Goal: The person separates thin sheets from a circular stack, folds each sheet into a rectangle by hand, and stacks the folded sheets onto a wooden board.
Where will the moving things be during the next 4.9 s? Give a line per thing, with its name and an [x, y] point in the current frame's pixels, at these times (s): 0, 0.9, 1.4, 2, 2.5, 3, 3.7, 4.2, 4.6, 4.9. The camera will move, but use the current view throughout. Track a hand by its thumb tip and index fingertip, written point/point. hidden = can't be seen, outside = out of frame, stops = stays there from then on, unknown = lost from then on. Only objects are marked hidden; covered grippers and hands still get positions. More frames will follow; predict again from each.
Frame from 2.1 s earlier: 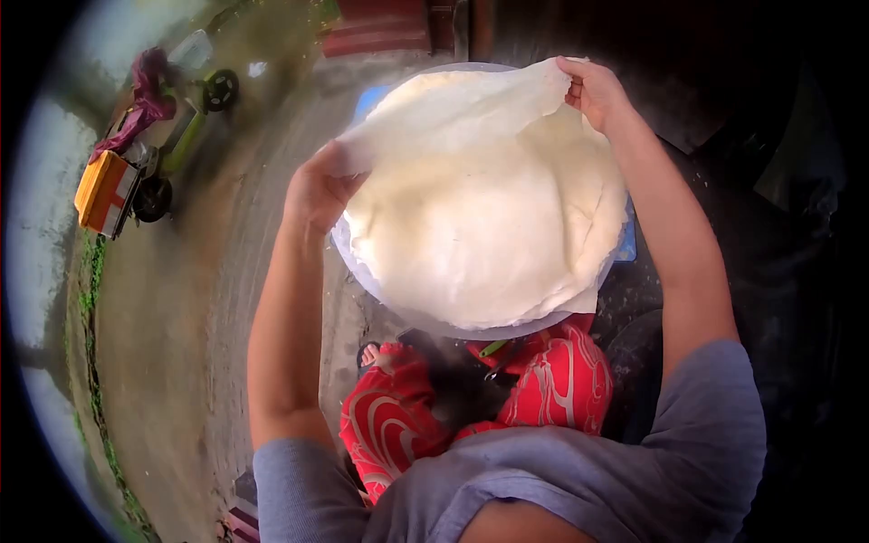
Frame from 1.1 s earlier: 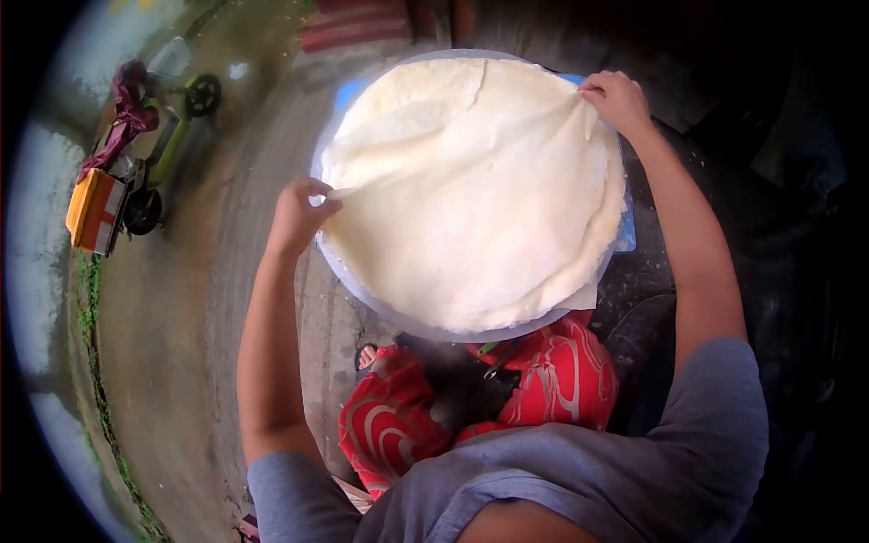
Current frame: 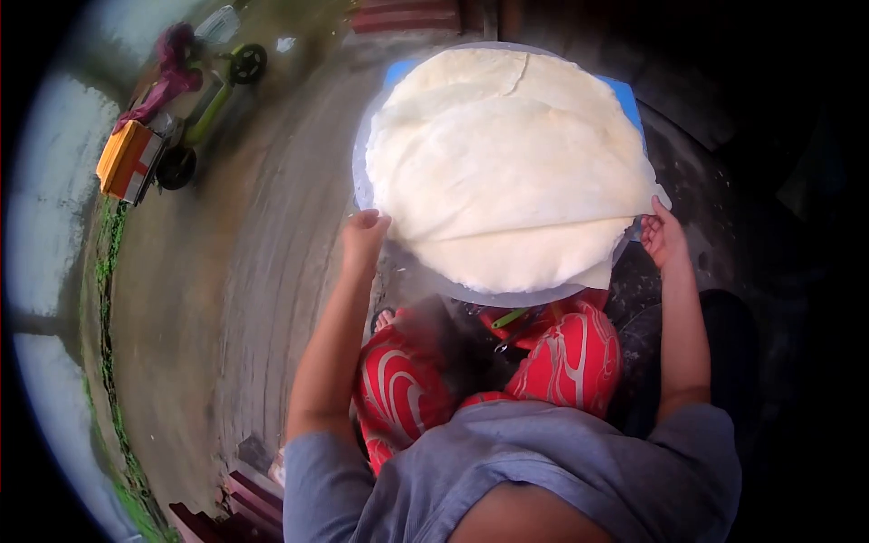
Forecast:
thin white dough sheet: [505, 170] [518, 167] [484, 171] [480, 181] [481, 180] [511, 166] [518, 167] [325, 326] [289, 515] [289, 525]
left hand: [386, 218]/[380, 215] [504, 231]/[485, 192] [567, 277]/[571, 249] [433, 224]/[408, 196] [395, 245]/[393, 246] [550, 205]/[536, 183] [507, 208]/[495, 179] [281, 415]/[323, 388] [287, 529]/[280, 504] [293, 542]/[282, 529]
right hand: [651, 198]/[647, 208] [655, 173]/[651, 177] [508, 222]/[511, 209] [526, 168]/[535, 136] [521, 202]/[516, 173] [558, 152]/[537, 159] [555, 193]/[566, 186] [320, 311]/[306, 248] [268, 522]/[256, 503] [282, 526]/[271, 514]

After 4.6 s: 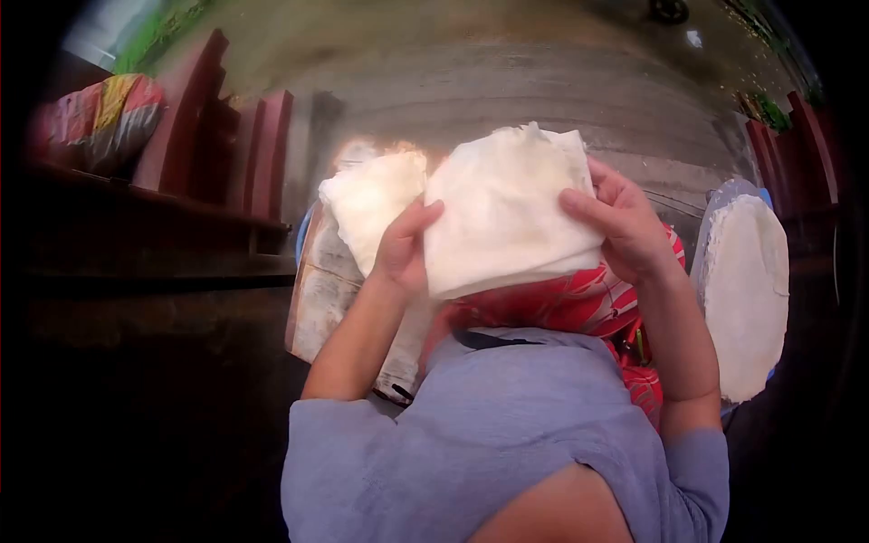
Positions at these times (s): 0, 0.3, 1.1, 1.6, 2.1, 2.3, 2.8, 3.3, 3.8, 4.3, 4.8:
thin white dough sheet: [509, 210] [375, 193] [385, 220] [420, 217] [484, 206] [484, 206] [484, 206] hidden hidden hidden hidden
thin white dough sheet: [747, 292] [747, 292] [747, 292] [747, 292] [747, 292] [737, 294] [751, 294] [773, 354] hidden hidden [755, 352]
left hand: [442, 205]/[465, 180] [335, 208]/[339, 182] unknown
right hand: [568, 193]/[548, 157] [407, 188]/[400, 162] [446, 281]/[442, 271] [707, 236]/[709, 231] [769, 305]/[767, 306] [780, 291]/[776, 294] [796, 309]/[796, 306] [770, 443]/[777, 432] unknown

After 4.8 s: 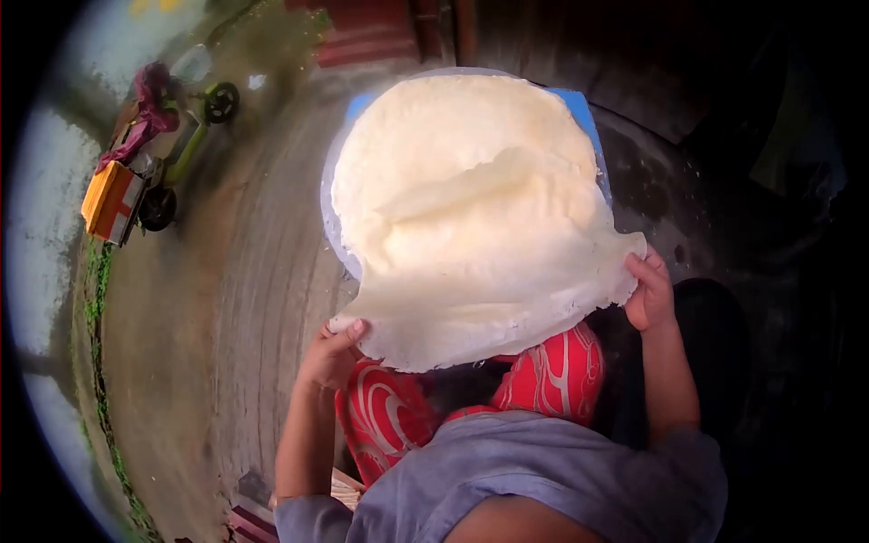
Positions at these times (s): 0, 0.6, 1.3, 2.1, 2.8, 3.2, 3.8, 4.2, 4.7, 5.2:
thin white dough sheet: [489, 265] [464, 226] [372, 188] [476, 242] [469, 195] [484, 144] [477, 236] [461, 113] [495, 228] [503, 227]
left hand: [361, 319]/[370, 306] [382, 292]/[381, 297] [394, 238]/[337, 218] [327, 221]/[330, 204] [297, 201]/[302, 198] [300, 224]/[306, 211] [284, 237]/[292, 224] [256, 181]/[264, 170] [369, 289]/[376, 279] [430, 220]/[433, 221]
right hand: [630, 255]/[619, 236] [492, 248]/[489, 234] [361, 139]/[356, 146] [628, 57]/[617, 81] [586, 48]/[581, 73] [601, 133]/[592, 135] [676, 130]/[652, 130] [617, 71]/[597, 71] [607, 222]/[603, 217] [605, 227]/[603, 222]

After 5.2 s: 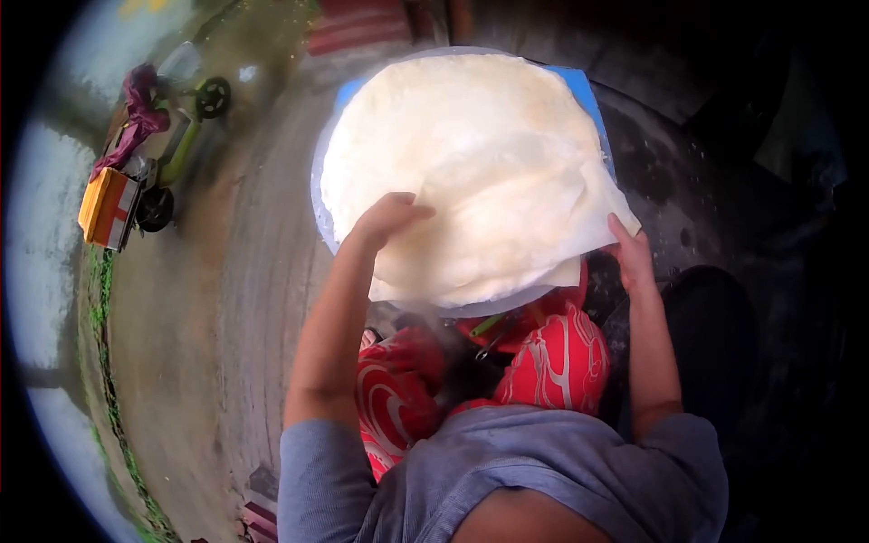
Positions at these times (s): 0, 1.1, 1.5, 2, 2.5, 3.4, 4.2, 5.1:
thin white dough sheet: [502, 217] [503, 217] [501, 207] [510, 209] [500, 219] [508, 218] [466, 219] [456, 226]
left hand: [424, 213]/[427, 212] [466, 254]/[464, 248] [414, 165]/[415, 166] [475, 201]/[481, 166] unknown
right hand: [611, 216]/[608, 209] [612, 217]/[606, 214] [611, 217]/[602, 217] [622, 219]/[617, 218] [623, 221]/[621, 228] [622, 228]/[601, 258] [482, 265]/[487, 256] [497, 249]/[490, 214]

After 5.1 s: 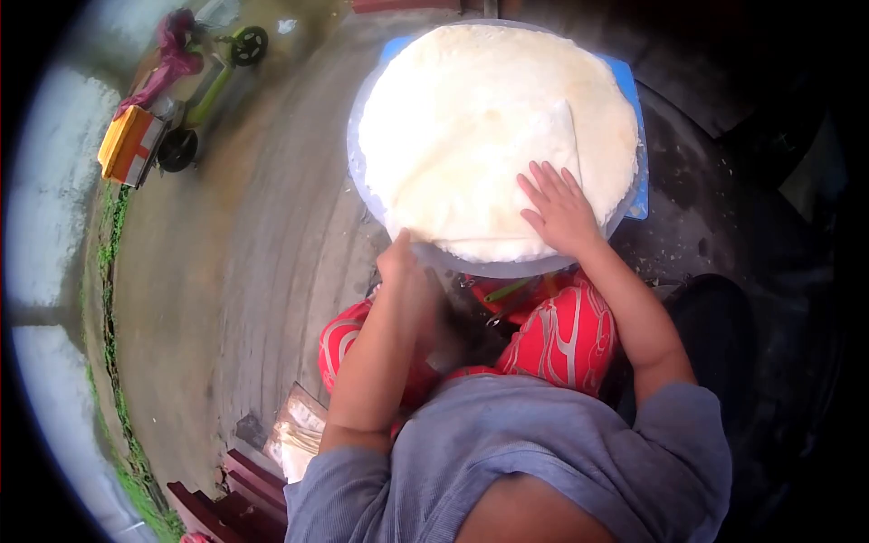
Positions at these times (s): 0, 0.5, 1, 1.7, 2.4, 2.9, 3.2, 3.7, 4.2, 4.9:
thin white dough sheet: [489, 183] [490, 180] [530, 163] [526, 170] [503, 164] [274, 448] [269, 497] [314, 471] [317, 470] [298, 463]
left hand: [406, 225]/[407, 235] [393, 221]/[399, 229] [547, 225]/[553, 210] [519, 172]/[509, 142] [441, 324]/[447, 299] [256, 493]/[271, 442] [272, 519]/[255, 502] [337, 496]/[323, 493] [315, 476]/[297, 477] [282, 452]/[269, 443]
right hand: [526, 211]/[523, 177] [542, 197]/[538, 168] [556, 187]/[552, 170] [551, 210]/[560, 207] [520, 152]/[526, 119] [232, 465]/[215, 418] [251, 507]/[229, 483] [330, 464]/[313, 446] [363, 473]/[347, 470] [402, 244]/[406, 235]

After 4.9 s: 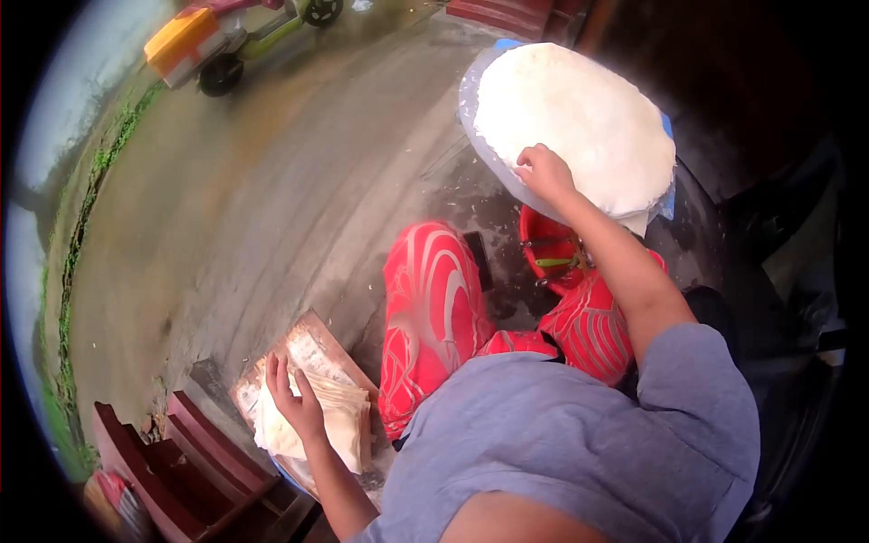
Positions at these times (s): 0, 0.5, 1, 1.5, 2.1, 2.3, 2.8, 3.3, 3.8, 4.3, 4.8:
thin white dough sheet: [577, 129] [573, 133] [567, 126] [535, 136] [606, 134] [652, 151] [674, 120] [614, 139] [590, 150] stops
left hand: [297, 373]/[284, 356] [408, 237]/[413, 211] [549, 199]/[535, 163] [562, 206]/[556, 175] [615, 181]/[612, 210] [634, 175]/[651, 196] [620, 22]/[620, 28] [552, 120]/[553, 131] [511, 103]/[528, 113] [551, 167]/[545, 142] [595, 167]/[591, 136]
right hand: [518, 169]/[522, 164] [540, 157]/[538, 159] [552, 127]/[554, 132] [521, 79]/[534, 67] [722, 108]/[712, 105] [772, 123]/[765, 114] [777, 74]/[770, 72] [721, 179]/[714, 169] [683, 142]/[670, 140] [642, 166]/[645, 156] [673, 188]/[669, 198]

